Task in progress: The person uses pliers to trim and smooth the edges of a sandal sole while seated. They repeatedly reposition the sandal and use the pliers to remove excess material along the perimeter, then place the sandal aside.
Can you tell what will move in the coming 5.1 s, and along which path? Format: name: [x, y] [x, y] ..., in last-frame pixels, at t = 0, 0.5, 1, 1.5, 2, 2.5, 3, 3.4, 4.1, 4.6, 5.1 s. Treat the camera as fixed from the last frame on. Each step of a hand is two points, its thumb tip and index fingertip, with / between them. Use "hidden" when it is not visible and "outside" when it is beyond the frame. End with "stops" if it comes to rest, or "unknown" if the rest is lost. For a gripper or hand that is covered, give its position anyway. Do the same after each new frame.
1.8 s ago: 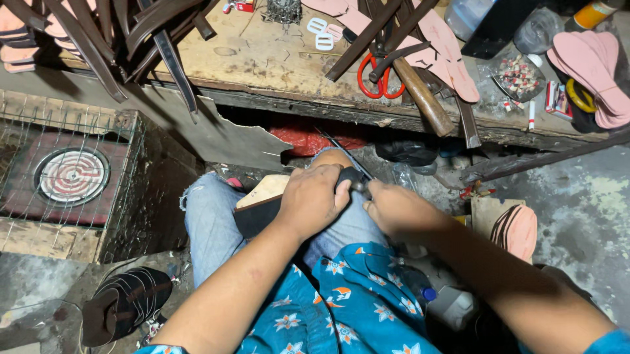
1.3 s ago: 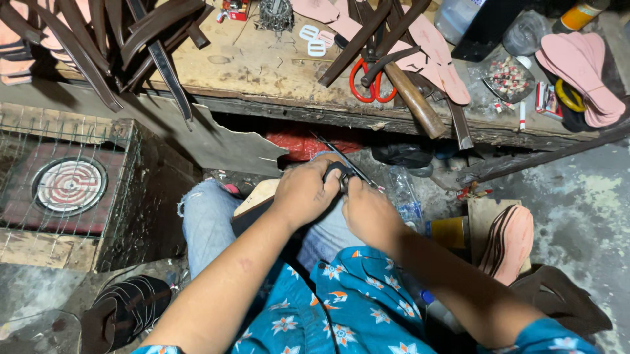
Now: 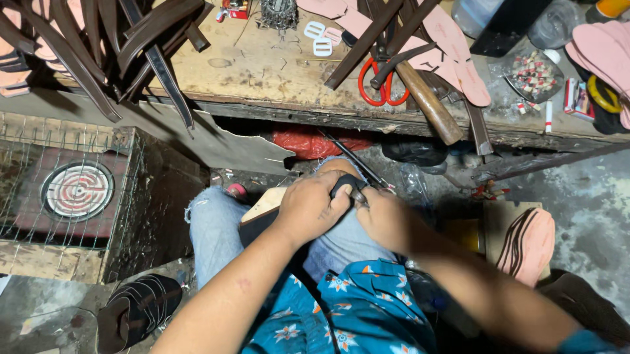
black shoe on a wooden last: [276, 208] [277, 208] [276, 207] [278, 207] [277, 204] [278, 207] [278, 204] [280, 204] [278, 205] [278, 208] [321, 185]
metal pincer pliers: [362, 202] [358, 198] [357, 202] [360, 200] [356, 195] [359, 198] [352, 199] [354, 192] [365, 213] [354, 229] [370, 285]
left hand: [347, 190]/[341, 185] [347, 188]/[336, 188] [345, 190]/[337, 184] [345, 193]/[339, 186] [343, 188]/[340, 181] [342, 190]/[338, 183] [339, 186]/[346, 179] [337, 182]/[346, 170] [337, 194]/[340, 180] [340, 183]/[346, 176] [335, 186]/[335, 170]
right hand: [359, 206]/[362, 200] [356, 209]/[363, 202] [352, 207]/[357, 202] [358, 218]/[363, 202] [345, 204]/[360, 195] [353, 211]/[364, 197] [347, 203]/[363, 199] [349, 214]/[360, 193] [346, 230]/[365, 234] [326, 221]/[337, 229] [368, 224]/[384, 222]

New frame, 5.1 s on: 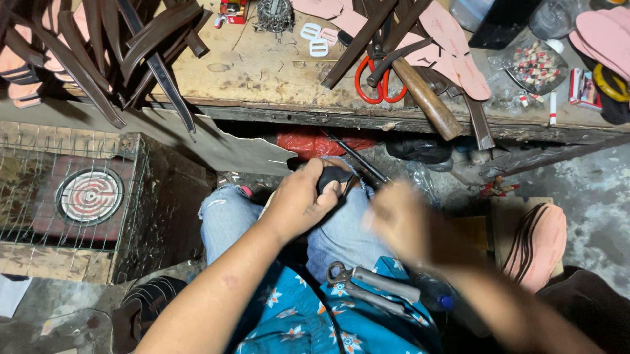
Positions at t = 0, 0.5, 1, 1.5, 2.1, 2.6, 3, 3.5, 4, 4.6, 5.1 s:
black shoe on a wooden last: [320, 185] [319, 187] [319, 187] [286, 202] [287, 204] [297, 201] [291, 204] [296, 207] [294, 209] [298, 209] [287, 206]
wooden-handled cobbler hammer: [418, 87] [424, 82] [401, 187] [384, 200] [390, 184] [372, 205] [379, 208] [310, 179] [305, 180] [349, 170] [414, 95]
left hand: [334, 185]/[334, 169] [337, 192]/[337, 179] [338, 191]/[336, 178] [339, 194]/[337, 176] [342, 199]/[340, 181] [333, 192]/[333, 171] [288, 167]/[286, 141] [270, 138]/[302, 149] [261, 134]/[302, 136] [251, 135]/[298, 136] [284, 168]/[282, 147]
right hand: [369, 222]/[385, 220] [426, 114]/[444, 97] [383, 207]/[387, 205] [377, 220]/[380, 199] [371, 179]/[376, 197] [337, 200]/[348, 199] [361, 217]/[363, 206] [328, 197]/[339, 182] [321, 194]/[334, 182] [339, 203]/[349, 194] [417, 119]/[430, 91]

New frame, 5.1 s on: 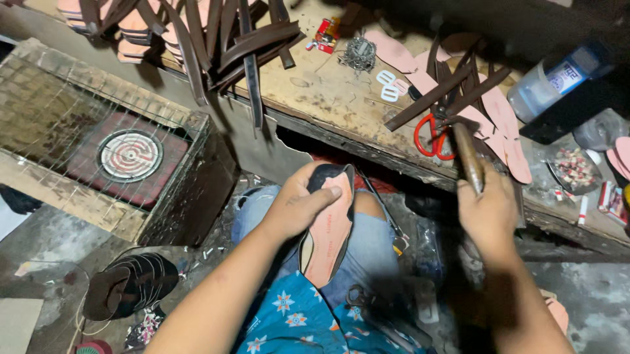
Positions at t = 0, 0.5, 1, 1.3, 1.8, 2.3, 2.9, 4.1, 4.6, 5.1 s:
black shoe on a wooden last: [328, 224] [283, 201] [271, 198] [285, 200] [323, 204] [339, 222] [285, 206] [110, 195] [113, 189] [117, 186]
metal pincer pliers: [382, 317] [382, 317] [375, 297] [367, 250] [375, 220] [405, 225] [397, 198] [436, 214] stops
left hand: [337, 189]/[338, 170] [288, 188]/[284, 157] [286, 193]/[273, 162] [294, 216]/[283, 178] [343, 225]/[326, 172] [303, 275]/[296, 185] [259, 263]/[243, 210] [108, 214]/[88, 213] [112, 206]/[91, 204] [114, 203]/[92, 200]
right hand: [460, 183]/[478, 162] [386, 223]/[388, 210] [372, 300]/[379, 284] [372, 252]/[358, 237] [375, 209]/[370, 191] [388, 228]/[401, 205] [393, 186]/[392, 181] [427, 187]/[425, 191] stops

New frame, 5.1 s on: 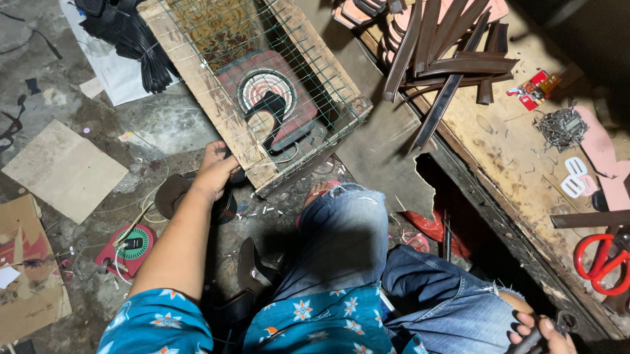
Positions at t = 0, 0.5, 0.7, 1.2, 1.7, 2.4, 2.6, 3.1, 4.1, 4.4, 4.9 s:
black shoe on a wooden last: [258, 128] [260, 128] [260, 128] [182, 175] [344, 232] [360, 259] [335, 250] [365, 243] [389, 243] [402, 259] [417, 299]
metal pincer pliers: [546, 332] [546, 334] [545, 334] [512, 307] [444, 216] [435, 291] [408, 306] [389, 306] [403, 268] [419, 304] outside
left hand: [252, 143]/[230, 128] [255, 144]/[234, 129] [254, 144]/[234, 128] [188, 190]/[148, 181] [297, 313]/[284, 226] [379, 276]/[363, 216] [316, 221]/[307, 180] [371, 240]/[370, 214] [406, 244]/[408, 223] [411, 271]/[428, 243] [428, 337]/[446, 311]
right hand: [544, 301]/[533, 299] [544, 301]/[532, 301] [543, 299]/[532, 296] [493, 298]/[494, 282] [422, 215]/[429, 198] [416, 291]/[406, 279] [374, 325]/[383, 293] [388, 329]/[359, 297] [386, 264]/[397, 244] [415, 315]/[390, 275] outside

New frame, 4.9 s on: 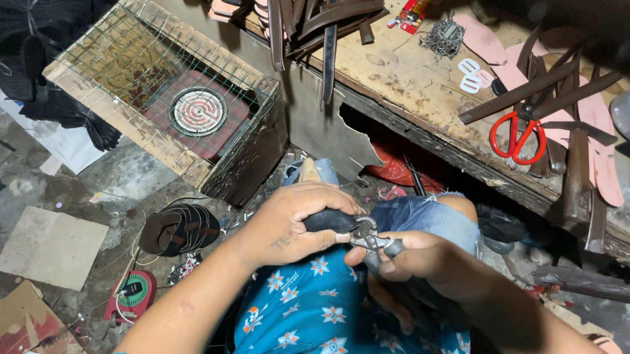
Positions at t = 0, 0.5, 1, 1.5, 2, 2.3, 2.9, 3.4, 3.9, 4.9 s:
black shoe on a wooden last: [323, 211] [318, 177] [335, 207] [335, 214] [325, 183] [319, 182] [350, 180] [316, 167] [314, 182] [338, 185]
metal pincer pliers: [379, 251] [349, 193] [389, 250] [392, 246] [348, 190] [375, 201] [382, 177] [348, 172] [341, 194] [365, 203]
left hand: [341, 238]/[350, 212] [332, 181]/[336, 155] [345, 225]/[359, 199] [348, 235]/[364, 210] [327, 187]/[337, 153] [324, 182]/[327, 149] [357, 190]/[365, 152] [325, 174]/[325, 140] [316, 184]/[319, 159] [345, 195]/[343, 171]
right hand: [387, 267]/[352, 264] [336, 198]/[340, 185] [385, 246]/[353, 233] [392, 262]/[371, 257] [332, 185]/[348, 171] [355, 203]/[339, 198] [394, 200]/[393, 165] [341, 179]/[351, 164] [368, 213]/[363, 184] [381, 225]/[388, 208]

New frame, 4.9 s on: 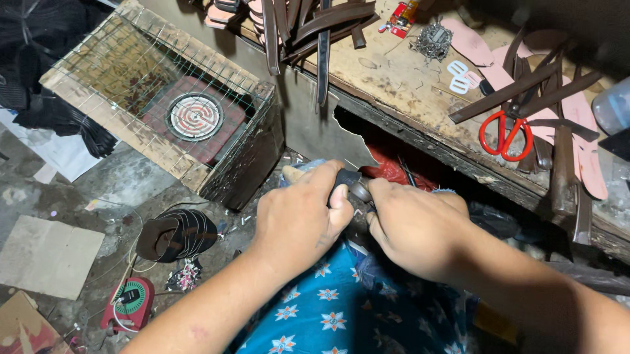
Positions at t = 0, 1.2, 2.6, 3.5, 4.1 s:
black shoe on a wooden last: [335, 185] [325, 185] [321, 196] [310, 195] [306, 193]
metal pincer pliers: [361, 202] [346, 209] [347, 225] [329, 224] [321, 210]
left hand: [342, 194]/[339, 171] [326, 195]/[323, 171] [324, 213]/[319, 192] [308, 208]/[300, 189] [307, 198]/[310, 177]
right hand: [377, 222]/[384, 206] [348, 229]/[349, 208] [348, 242]/[349, 224] [322, 246]/[313, 240] [312, 216]/[324, 211]

